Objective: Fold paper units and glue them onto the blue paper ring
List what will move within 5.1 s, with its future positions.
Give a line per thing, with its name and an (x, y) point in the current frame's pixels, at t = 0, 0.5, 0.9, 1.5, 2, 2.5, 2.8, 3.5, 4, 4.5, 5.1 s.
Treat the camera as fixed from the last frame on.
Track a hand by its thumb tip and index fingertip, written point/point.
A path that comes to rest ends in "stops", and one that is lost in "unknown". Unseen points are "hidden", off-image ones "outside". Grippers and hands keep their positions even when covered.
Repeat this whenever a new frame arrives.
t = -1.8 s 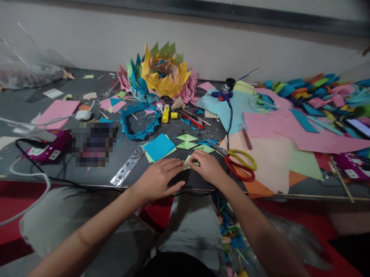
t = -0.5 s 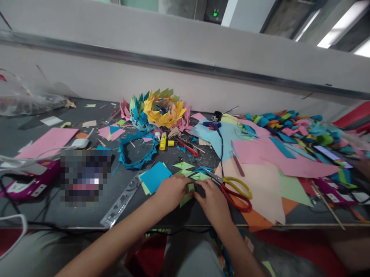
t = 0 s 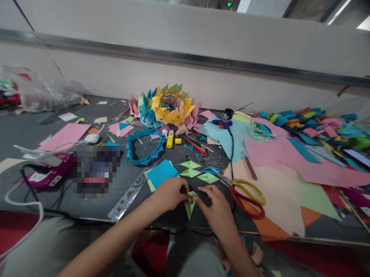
light green folded paper unit: (190, 203) (202, 201) (198, 201) (197, 200) (197, 201) (199, 200) (201, 194) stops
left hand: (188, 198)/(187, 194) (194, 195)/(194, 195) (188, 196)/(191, 198) (187, 198)/(189, 199) (184, 202)/(189, 202) (188, 205)/(188, 202) (196, 206)/(193, 204) (196, 207)/(193, 205) (197, 205)/(195, 204) (197, 205)/(196, 205) (195, 206)/(192, 209)
right hand: (197, 196)/(196, 191) (199, 193)/(196, 195) (201, 195)/(194, 196) (200, 196)/(196, 199) (197, 195)/(191, 198) (211, 191)/(201, 193) (208, 205)/(200, 203) (198, 208)/(197, 206) (200, 202)/(197, 207) (199, 197)/(200, 200) (199, 196)/(201, 198)

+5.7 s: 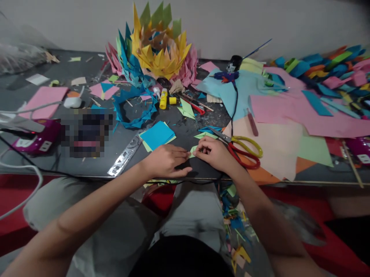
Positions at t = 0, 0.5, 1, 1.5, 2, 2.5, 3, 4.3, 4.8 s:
light green folded paper unit: (194, 152) (196, 150) (195, 150) (195, 149) (189, 145) (187, 143) (185, 144) (203, 131) (205, 132)
blue paper square: (157, 135) (157, 135) (157, 135) (157, 135) (157, 135) (157, 135) (157, 135) (158, 134) (170, 141)
stack of light green paper squares: (148, 146) (148, 146) (148, 146) (148, 146) (148, 146) (148, 146) (148, 146) (143, 134) (148, 129)
left hand: (190, 169)/(189, 163) (191, 172)/(191, 159) (188, 169)/(192, 159) (190, 181)/(193, 165) (188, 174)/(190, 162) (189, 173)/(190, 150) (190, 168)/(187, 147) (156, 145)/(151, 130) (160, 144)/(161, 146)
right hand: (194, 152)/(197, 154) (195, 152)/(200, 154) (196, 153)/(197, 154) (195, 152)/(198, 154) (193, 142)/(192, 142) (190, 146)/(185, 142) (188, 148)/(185, 143) (204, 142)/(200, 137) (201, 146)/(200, 140)

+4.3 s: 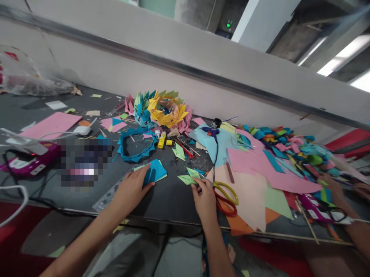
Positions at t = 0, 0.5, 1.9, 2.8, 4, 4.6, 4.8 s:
blue paper square: (154, 171) (164, 179) (181, 198) (182, 200) (177, 199) (170, 202) (170, 200)
left hand: (152, 183)/(151, 167) (156, 183)/(156, 184) (174, 189)/(171, 189) (168, 199)/(172, 192) (162, 192)/(171, 193) (166, 189)/(169, 180) (164, 188)/(164, 182)
right hand: (194, 185)/(191, 180) (192, 189)/(191, 183) (187, 194)/(187, 198) (176, 208)/(174, 202) (175, 195)/(177, 200) (175, 189)/(177, 200) (175, 188)/(176, 192)

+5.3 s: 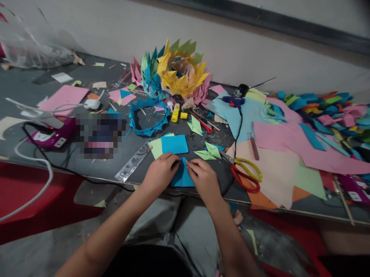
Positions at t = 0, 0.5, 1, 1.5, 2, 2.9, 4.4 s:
left hand: (177, 163)/(179, 162) (179, 168)/(182, 164) (179, 171)/(181, 168) (179, 172)/(182, 168) (184, 180)/(187, 165) (186, 184)/(184, 166) (179, 167)/(178, 165)
right hand: (189, 166)/(183, 163) (190, 168)/(182, 166) (189, 170)/(181, 168) (189, 172)/(181, 171) (195, 181)/(189, 174) (192, 175)/(191, 175) (188, 169)/(182, 164)

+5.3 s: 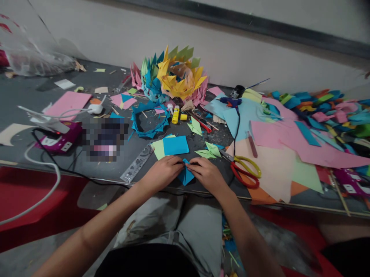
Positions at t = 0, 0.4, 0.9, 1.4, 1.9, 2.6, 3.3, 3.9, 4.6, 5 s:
blue paper square: (186, 175) (186, 176) (187, 174) (186, 171) (186, 167) (186, 175) stops
left hand: (182, 170)/(183, 168) (183, 169)/(183, 168) (187, 176)/(187, 164) (186, 194)/(184, 167) (185, 177)/(185, 167) (179, 167)/(182, 166) (178, 168)/(182, 168) (177, 169)/(179, 170) (174, 175)/(177, 171) (175, 174)/(175, 172)
right hand: (189, 168)/(184, 166) (190, 169)/(184, 168) (190, 172)/(188, 168) (189, 176)/(188, 172) (189, 174)/(188, 170) (190, 165)/(187, 165) (192, 164)/(187, 164) (188, 169)/(183, 169) stops

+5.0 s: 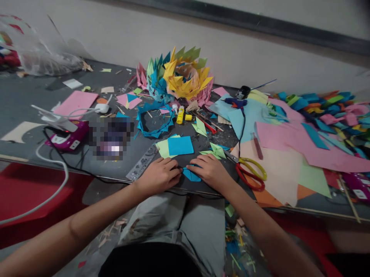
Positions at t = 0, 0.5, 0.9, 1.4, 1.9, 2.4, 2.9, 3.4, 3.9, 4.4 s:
blue paper square: (191, 174) (190, 173) (195, 170) (196, 167) (194, 165) (192, 166) (194, 166) (197, 166) stops
left hand: (180, 174)/(180, 171) (181, 176)/(184, 168) (185, 175)/(182, 170) (190, 176)/(189, 174) (189, 173)/(190, 173) (184, 176)/(186, 176) (186, 186)/(190, 173) (187, 182)/(189, 173) (186, 181)/(190, 173) (189, 178)/(189, 174)
right hand: (192, 170)/(186, 168) (194, 169)/(193, 166) (213, 164)/(209, 160) (197, 179)/(194, 172) (195, 169)/(195, 171) (195, 168)/(197, 171) (195, 168)/(197, 171) (200, 169)/(204, 170) stops

